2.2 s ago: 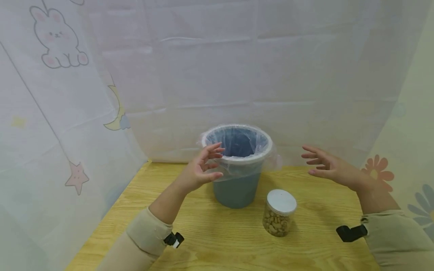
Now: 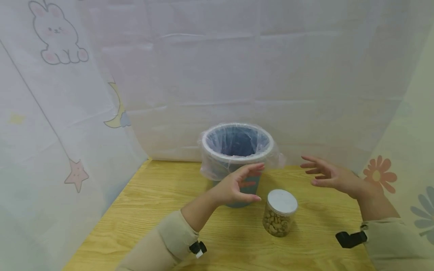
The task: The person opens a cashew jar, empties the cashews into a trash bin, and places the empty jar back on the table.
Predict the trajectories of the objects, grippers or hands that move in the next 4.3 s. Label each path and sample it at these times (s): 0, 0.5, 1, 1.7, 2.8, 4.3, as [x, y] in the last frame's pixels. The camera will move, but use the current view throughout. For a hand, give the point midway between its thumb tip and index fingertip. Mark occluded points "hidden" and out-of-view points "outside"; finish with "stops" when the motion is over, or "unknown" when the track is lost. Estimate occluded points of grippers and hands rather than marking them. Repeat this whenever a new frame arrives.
left hand: [266, 182] [273, 187] [275, 190] [277, 195] [280, 203] [279, 205]
right hand: [312, 169] [314, 173] [312, 181] [308, 191] [297, 201] [291, 213]

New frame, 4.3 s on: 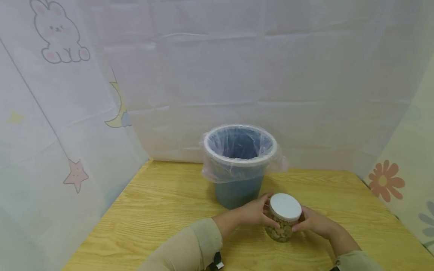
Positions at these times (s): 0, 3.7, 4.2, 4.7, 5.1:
clear cashew jar: [282, 223] [279, 208] stops
white round jar lid: [285, 206] [282, 184] stops
left hand: [282, 209] [280, 195] stops
right hand: [294, 217] [289, 203] [286, 201] stops

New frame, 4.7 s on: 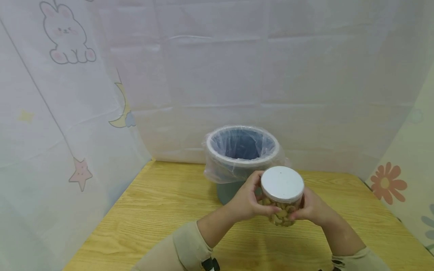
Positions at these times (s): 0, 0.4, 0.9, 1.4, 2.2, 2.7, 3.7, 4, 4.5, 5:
white round jar lid: [282, 182] [282, 185] [279, 188] [274, 192] [274, 193] [276, 191] stops

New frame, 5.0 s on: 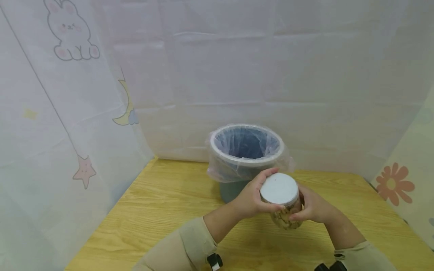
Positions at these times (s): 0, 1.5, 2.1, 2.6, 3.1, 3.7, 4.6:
clear cashew jar: [285, 209] [289, 211] [289, 217] [289, 214] [289, 211] [290, 209] [294, 221]
white round jar lid: [279, 189] [285, 189] [282, 195] [284, 192] [285, 189] [287, 188] [288, 198]
right hand: [288, 201] [294, 201] [292, 207] [293, 205] [293, 201] [296, 199] [298, 209]

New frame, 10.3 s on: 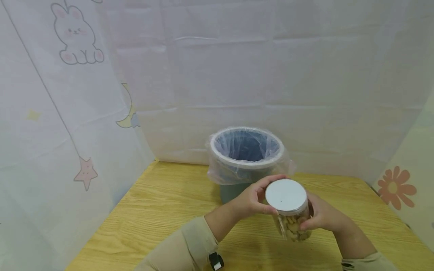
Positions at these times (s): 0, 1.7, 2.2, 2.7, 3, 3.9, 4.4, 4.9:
left hand: [288, 193] [283, 187] [285, 188] [286, 190] [285, 190] [280, 185] [283, 188] [285, 191]

